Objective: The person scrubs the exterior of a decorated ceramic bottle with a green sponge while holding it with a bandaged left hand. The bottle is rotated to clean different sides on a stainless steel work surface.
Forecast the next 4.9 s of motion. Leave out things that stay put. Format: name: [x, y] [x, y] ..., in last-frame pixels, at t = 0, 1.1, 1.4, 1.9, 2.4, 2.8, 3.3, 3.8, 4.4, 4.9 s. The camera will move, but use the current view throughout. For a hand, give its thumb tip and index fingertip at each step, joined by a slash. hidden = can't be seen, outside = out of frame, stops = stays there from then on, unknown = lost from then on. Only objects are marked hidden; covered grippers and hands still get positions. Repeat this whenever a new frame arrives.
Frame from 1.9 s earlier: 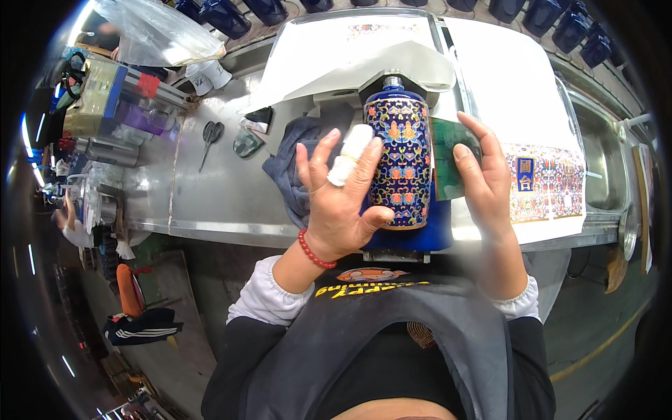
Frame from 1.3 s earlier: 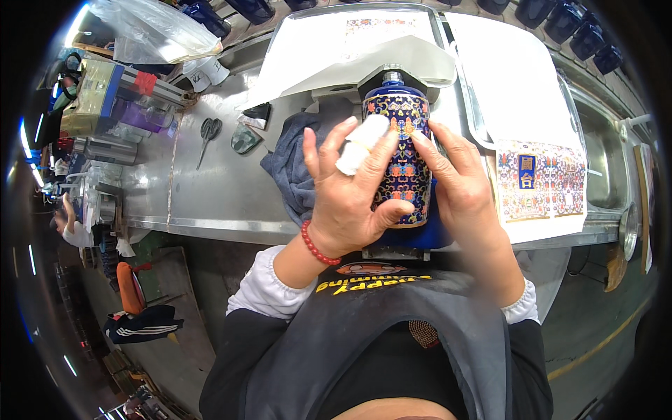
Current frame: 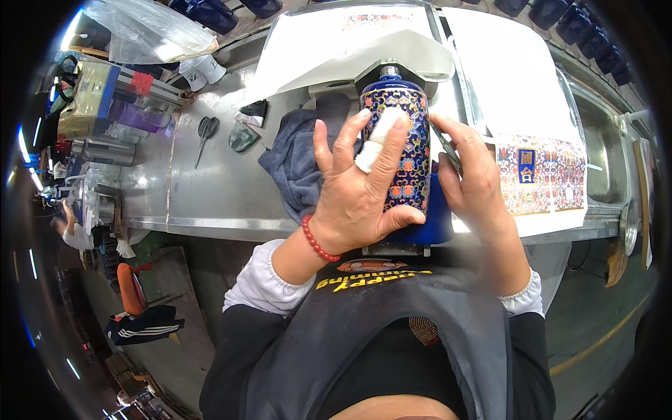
decorated blue ceramic bottle: [397, 148] [397, 150] [398, 150] [396, 147] [397, 149] [397, 148] [396, 149] [395, 151] [395, 143] [391, 170]
flat green scraper: [446, 149] [453, 159] [434, 143] [406, 248] [468, 201] [442, 223] [423, 227] [441, 220] [448, 201] [447, 199]
left hand: [429, 221]/[402, 121] [429, 219]/[396, 143] [428, 232]/[395, 134] [402, 220]/[364, 142] [407, 223]/[366, 141] [402, 227]/[357, 143] [404, 234]/[359, 147] [407, 229]/[355, 154] [422, 248]/[433, 208] [399, 237]/[368, 178]
right hand: [448, 157]/[439, 121] [453, 168]/[454, 157] [443, 157]/[439, 135] [420, 234]/[400, 228] [460, 205]/[462, 194] [443, 226]/[437, 212] [438, 242]/[427, 223] [436, 220]/[429, 204] [445, 187]/[443, 178] [443, 185]/[442, 175]

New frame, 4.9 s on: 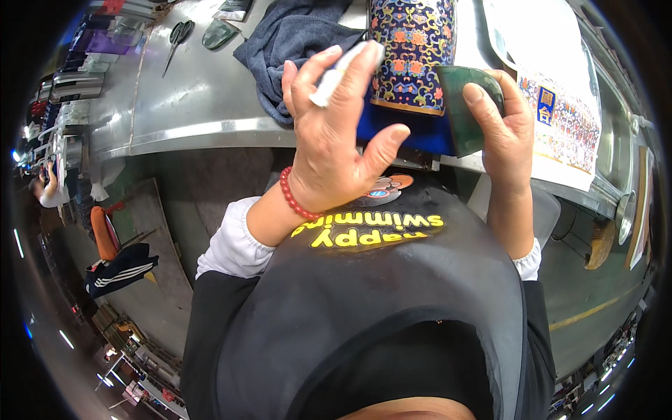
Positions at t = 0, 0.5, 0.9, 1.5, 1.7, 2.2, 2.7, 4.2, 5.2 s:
flat green scraper: [468, 105] [478, 100] [438, 155] [480, 115] [460, 124] [462, 131] hidden [504, 32] hidden
left hand: [411, 134]/[379, 49] [398, 106]/[361, 34] [390, 109]/[364, 37] [378, 91]/[366, 38] [379, 92]/[365, 37] [384, 97]/[369, 41] [437, 122]/[368, 13] unknown
right hand: [467, 86]/[464, 78] [459, 107]/[470, 82] [449, 158]/[438, 137] [470, 127]/[472, 91] [447, 146]/[414, 107] [450, 152]/[416, 116] [462, 132]/[450, 95] [512, 58]/[496, 21] unknown

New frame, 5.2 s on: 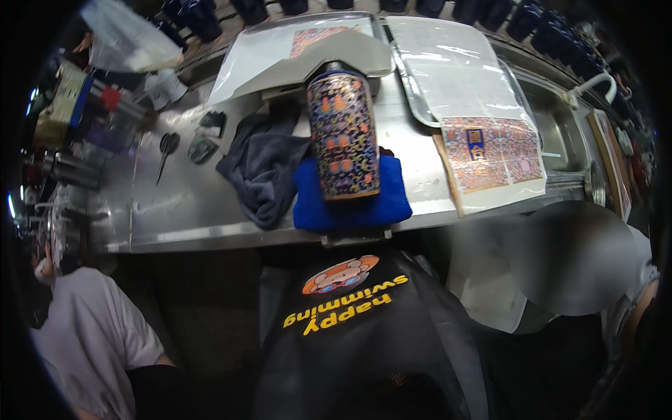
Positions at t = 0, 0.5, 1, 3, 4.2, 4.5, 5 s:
flat green scraper: hidden hidden hidden [359, 141] [403, 141] [397, 140] [387, 84]
left hand: outside outside [364, 197]/[363, 169] [134, 369]/[65, 234] [354, 204]/[309, 132] [362, 210]/[315, 134] [367, 204]/[315, 130]

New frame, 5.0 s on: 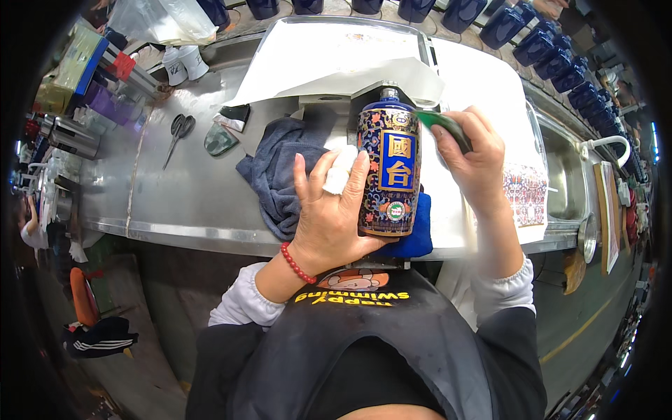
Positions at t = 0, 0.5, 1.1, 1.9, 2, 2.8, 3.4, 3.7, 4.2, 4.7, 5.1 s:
decorated blue ceramic bottle: [388, 168] [389, 168] [387, 168] [386, 166] [385, 166] [386, 165] [387, 167] [382, 165] [378, 181] [374, 187] [373, 194]
flat green scraper: [443, 128] [413, 105] [401, 230] [414, 153] [385, 181] [403, 262] [414, 240] [439, 204] [445, 166] [420, 194] [403, 196]
left hand: [393, 234]/[360, 155] [395, 237]/[360, 152] [389, 236]/[358, 149] [388, 233]/[350, 151] [387, 233]/[349, 152] [388, 235]/[351, 146] [359, 169]/[341, 123] [375, 83]/[390, 102] [385, 101]/[382, 108] [375, 102]/[365, 112] [377, 108]/[354, 118]
right hand: [429, 150]/[429, 139] [407, 132]/[408, 119] [421, 243]/[411, 230] [415, 163]/[412, 149] [402, 190]/[401, 185] [421, 259]/[414, 244] [417, 237]/[422, 220] [437, 202]/[440, 193] [433, 177]/[442, 166] [426, 180]/[430, 170] [408, 181]/[414, 153]

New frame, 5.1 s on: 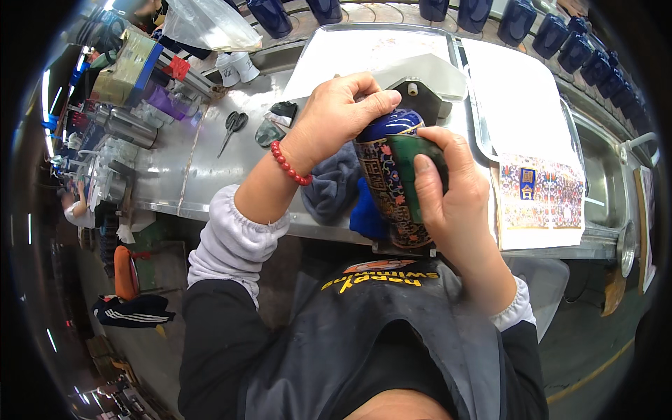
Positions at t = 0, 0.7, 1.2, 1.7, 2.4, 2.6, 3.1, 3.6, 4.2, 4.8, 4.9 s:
flat green scraper: [416, 172] [419, 174] [419, 176] [455, 162] [434, 164] [435, 165] hidden hidden [434, 172] [462, 155] [465, 153]
left hand: [395, 98]/[380, 110] [389, 101]/[376, 113] [388, 103]/[379, 114] [385, 107]/[382, 114] [386, 109]/[382, 115] [386, 108]/[382, 115] [383, 109]/[380, 115] [385, 108]/[382, 115] [382, 107]/[381, 115] [381, 102]/[379, 112] [383, 100]/[381, 111]
right hand: [421, 159]/[424, 132] [424, 160]/[427, 134] [430, 160]/[433, 134] [459, 148]/[458, 116] [408, 191]/[400, 147] [414, 194]/[399, 153] [415, 187]/[411, 143] [409, 199]/[403, 154] [431, 177]/[436, 138] [460, 150]/[461, 125] [457, 144]/[455, 110]

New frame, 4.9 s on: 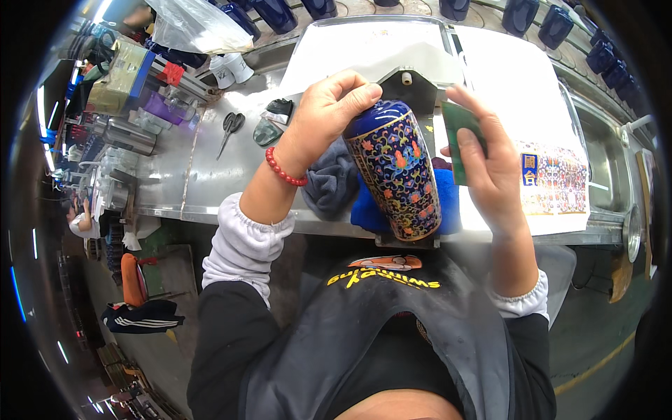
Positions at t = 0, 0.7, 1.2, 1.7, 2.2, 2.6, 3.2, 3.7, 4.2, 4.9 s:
flat green scraper: [463, 140] hidden hidden [448, 134] [448, 128] [438, 134] [436, 168] stops
right hand: [454, 131]/[450, 96] [402, 151]/[408, 99] [402, 147]/[404, 103] [432, 138]/[442, 109] [435, 127]/[438, 114] [424, 144]/[420, 128] [425, 192]/[407, 157] [416, 202]/[401, 159] stops

